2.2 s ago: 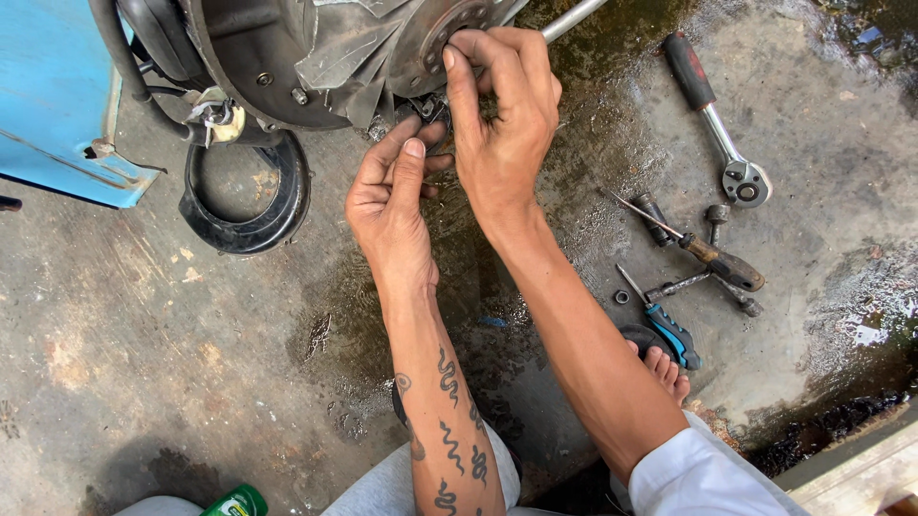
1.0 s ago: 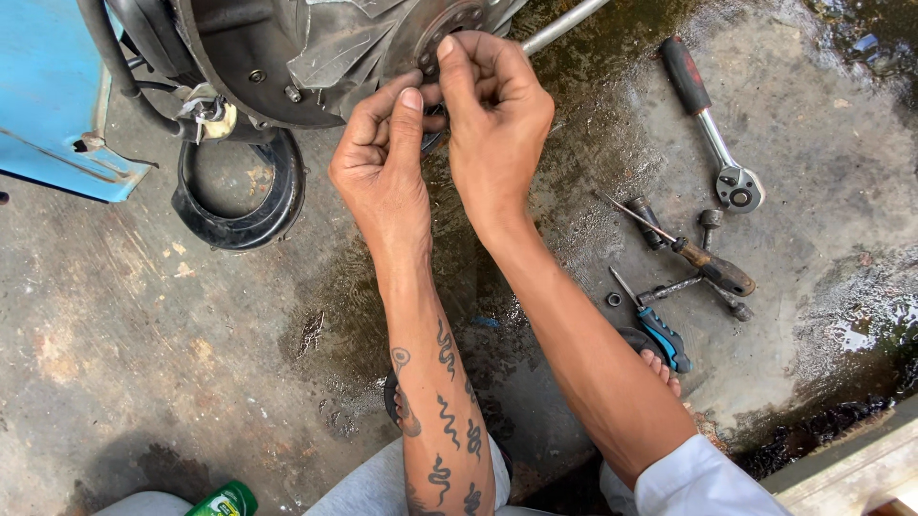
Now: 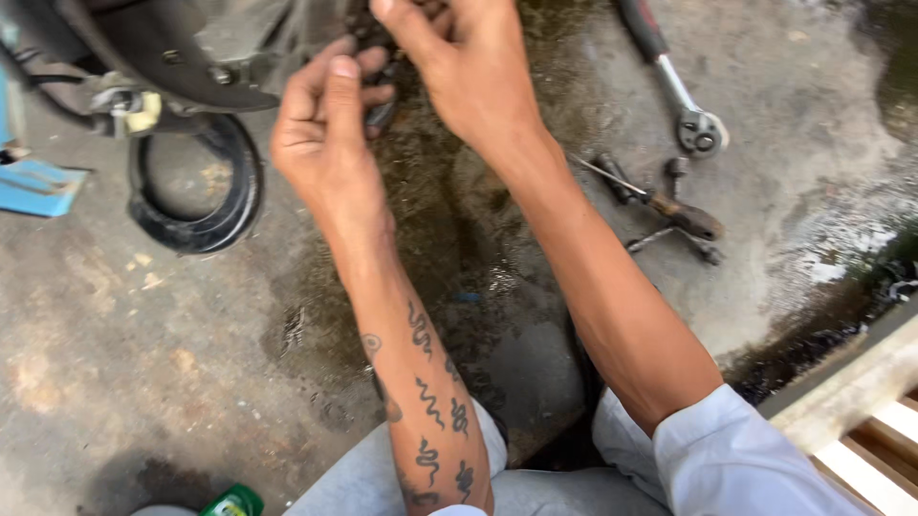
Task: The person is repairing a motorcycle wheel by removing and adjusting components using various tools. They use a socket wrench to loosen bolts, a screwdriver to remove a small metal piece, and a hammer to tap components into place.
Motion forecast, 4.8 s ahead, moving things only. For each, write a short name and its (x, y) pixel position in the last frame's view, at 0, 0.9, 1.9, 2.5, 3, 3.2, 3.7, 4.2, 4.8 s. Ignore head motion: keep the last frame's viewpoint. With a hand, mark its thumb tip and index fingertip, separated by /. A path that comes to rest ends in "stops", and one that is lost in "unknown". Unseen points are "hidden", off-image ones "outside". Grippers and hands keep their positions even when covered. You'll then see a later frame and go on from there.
Y-shaped three-way socket wrench: (676, 226) (666, 239) (474, 136) (386, 130) (356, 116) (344, 114) (317, 112) (372, 117) (355, 111)
brown-handled screwdriver: (654, 201) (627, 199) (552, 130) stops
left hand: (344, 65)/(347, 50) (642, 217)/(620, 209) (390, 106)/(400, 72) (356, 90)/(360, 44) (346, 88)/(352, 38) (349, 87)/(359, 40) (356, 90)/(366, 44) (377, 31)/(418, 31) (376, 17)/(400, 28)
right hand: (384, 6)/(395, 22) (652, 256)/(654, 232) (464, 116)/(450, 70) (442, 94)/(420, 60) (435, 76)/(405, 53) (432, 81)/(415, 33) (418, 79)/(402, 24) (455, 48)/(402, 108) (418, 73)/(406, 25)

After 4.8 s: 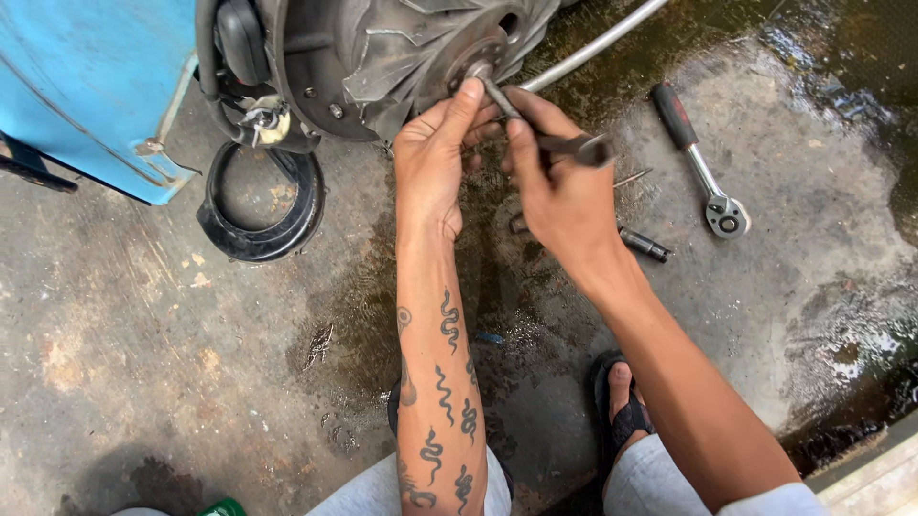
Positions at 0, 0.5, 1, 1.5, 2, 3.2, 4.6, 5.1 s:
Y-shaped three-way socket wrench: (528, 136) (550, 158) (594, 194) (617, 203) (585, 208) (555, 176) stops
left hand: (479, 87)/(493, 96) (494, 112)/(511, 111) (538, 196)/(551, 201) (524, 199)/(530, 209) (505, 157)/(508, 157) (466, 112)/(471, 107) (476, 117)/(478, 112) (477, 121)/(478, 121)
right hand: (508, 130)/(504, 95) (543, 141)/(528, 144) (596, 216)/(609, 227) (601, 212)/(598, 219) (576, 205)/(561, 183) (543, 163)/(535, 137) (546, 178)/(533, 151) (546, 185)/(531, 157)

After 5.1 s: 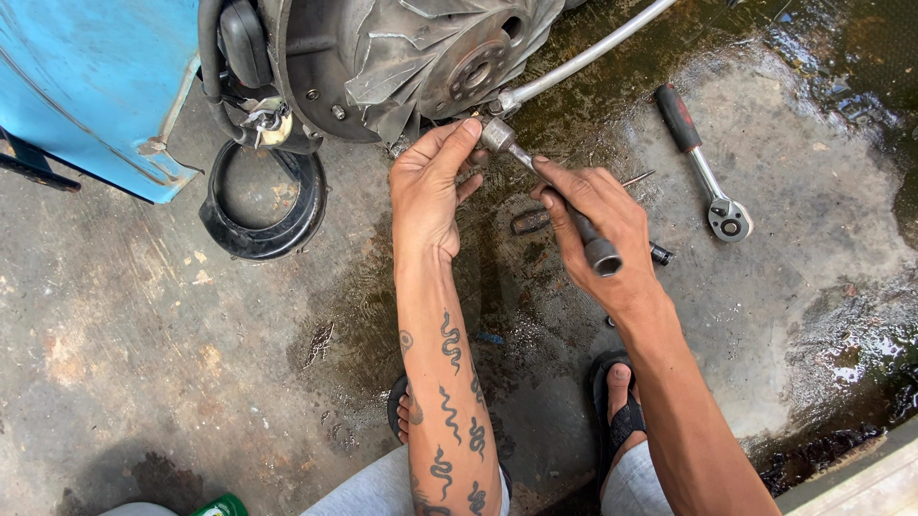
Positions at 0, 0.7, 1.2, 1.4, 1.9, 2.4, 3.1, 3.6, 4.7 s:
Y-shaped three-way socket wrench: (552, 185) (558, 184) (559, 183) (558, 182) (545, 166) (567, 178) (566, 182) (564, 181) (551, 175)
left hand: (478, 126)/(479, 125) (480, 123)/(480, 116) (478, 122)/(478, 114) (476, 119)/(475, 110) (467, 112)/(467, 100) (489, 116)/(486, 109) (483, 113)/(483, 111) (482, 114)/(483, 112) (470, 111)/(472, 102)
right hand: (546, 192)/(531, 164) (550, 186)/(537, 156) (550, 182)/(537, 154) (548, 180)/(535, 153) (535, 166)/(525, 136) (558, 181)/(545, 152) (557, 186)/(544, 159) (559, 184)/(545, 156) (543, 175)/(532, 146)

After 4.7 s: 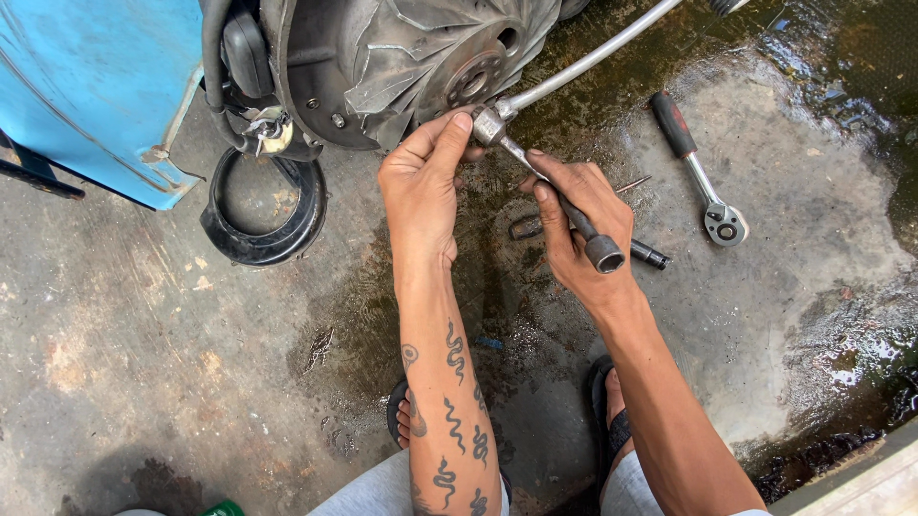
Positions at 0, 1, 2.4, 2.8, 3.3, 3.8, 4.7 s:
Y-shaped three-way socket wrench: (546, 181) (557, 185) (559, 190) (559, 189) (557, 177) (535, 153) (520, 141)
right hand: (538, 181)/(527, 152) (553, 191)/(536, 165) (551, 190)/(537, 167) (553, 187)/(538, 164) (549, 179)/(534, 154) (529, 150)/(516, 118) (510, 137)/(504, 110)

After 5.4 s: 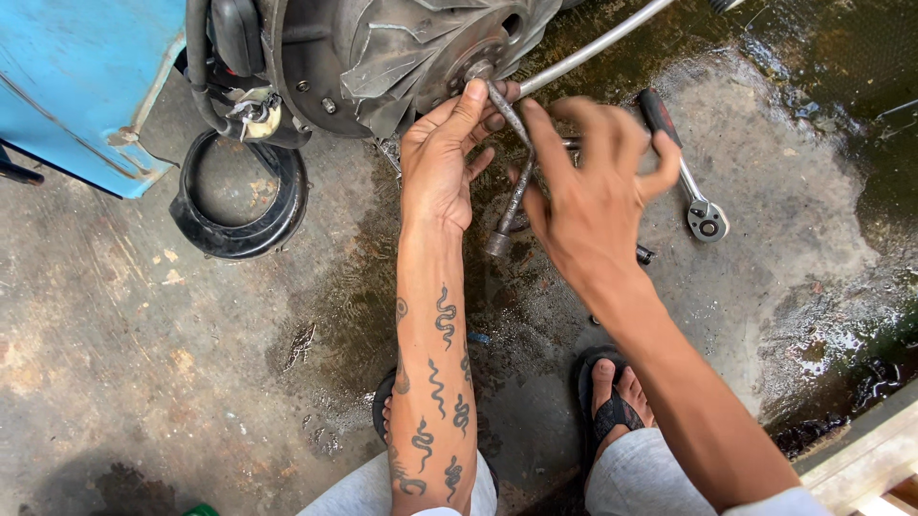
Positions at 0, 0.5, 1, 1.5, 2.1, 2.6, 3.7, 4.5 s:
Y-shaped three-way socket wrench: (532, 148) (530, 142) (556, 170) (535, 150) (529, 146) (527, 139) (527, 142) (540, 154)
left hand: (482, 84)/(491, 94) (478, 86)/(492, 104) (481, 111)/(492, 97) (473, 116)/(478, 100) (468, 108)/(478, 92) (464, 110)/(480, 96) (459, 105)/(474, 91) (434, 101)/(461, 96)
right hand: (547, 173)/(540, 103) (514, 111)/(487, 119) (543, 147)/(518, 148) (520, 142)/(514, 114) (514, 134)/(508, 106) (498, 121)/(480, 107) (505, 118)/(496, 95) (522, 138)/(505, 133)

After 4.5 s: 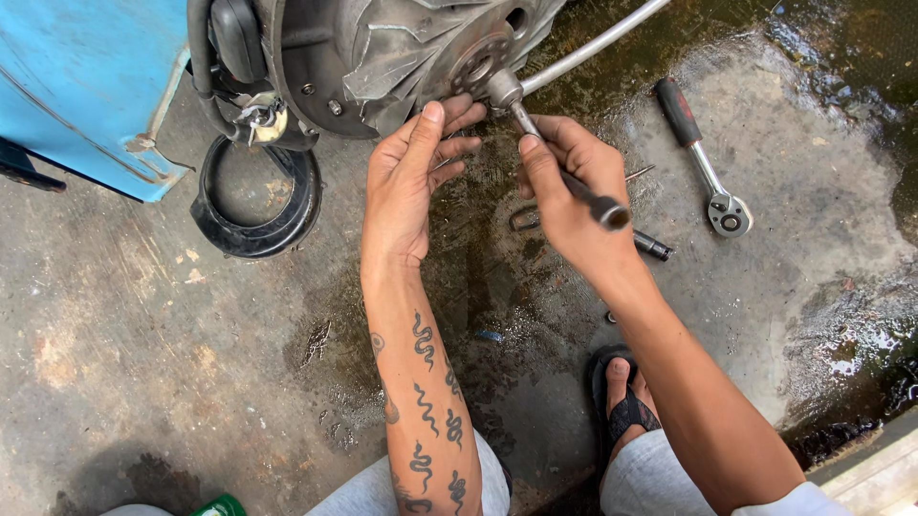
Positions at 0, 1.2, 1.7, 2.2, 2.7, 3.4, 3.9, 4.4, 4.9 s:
Y-shaped three-way socket wrench: (546, 156) (533, 148) (534, 151) (538, 154) (526, 146) (549, 154) (537, 152) (528, 138) (533, 145)
left hand: (436, 105)/(465, 98) (412, 102)/(453, 105) (414, 98)/(454, 105) (415, 96)/(454, 106) (413, 97)/(454, 108) (417, 96)/(455, 105) (416, 98)/(455, 109) (400, 102)/(419, 139) (402, 102)/(417, 145)
right hand: (526, 141)/(510, 135) (510, 130)/(502, 99) (517, 127)/(487, 121) (513, 139)/(509, 104) (505, 125)/(502, 84) (522, 147)/(514, 131) (513, 136)/(512, 97) (502, 121)/(493, 92) (516, 115)/(480, 110)

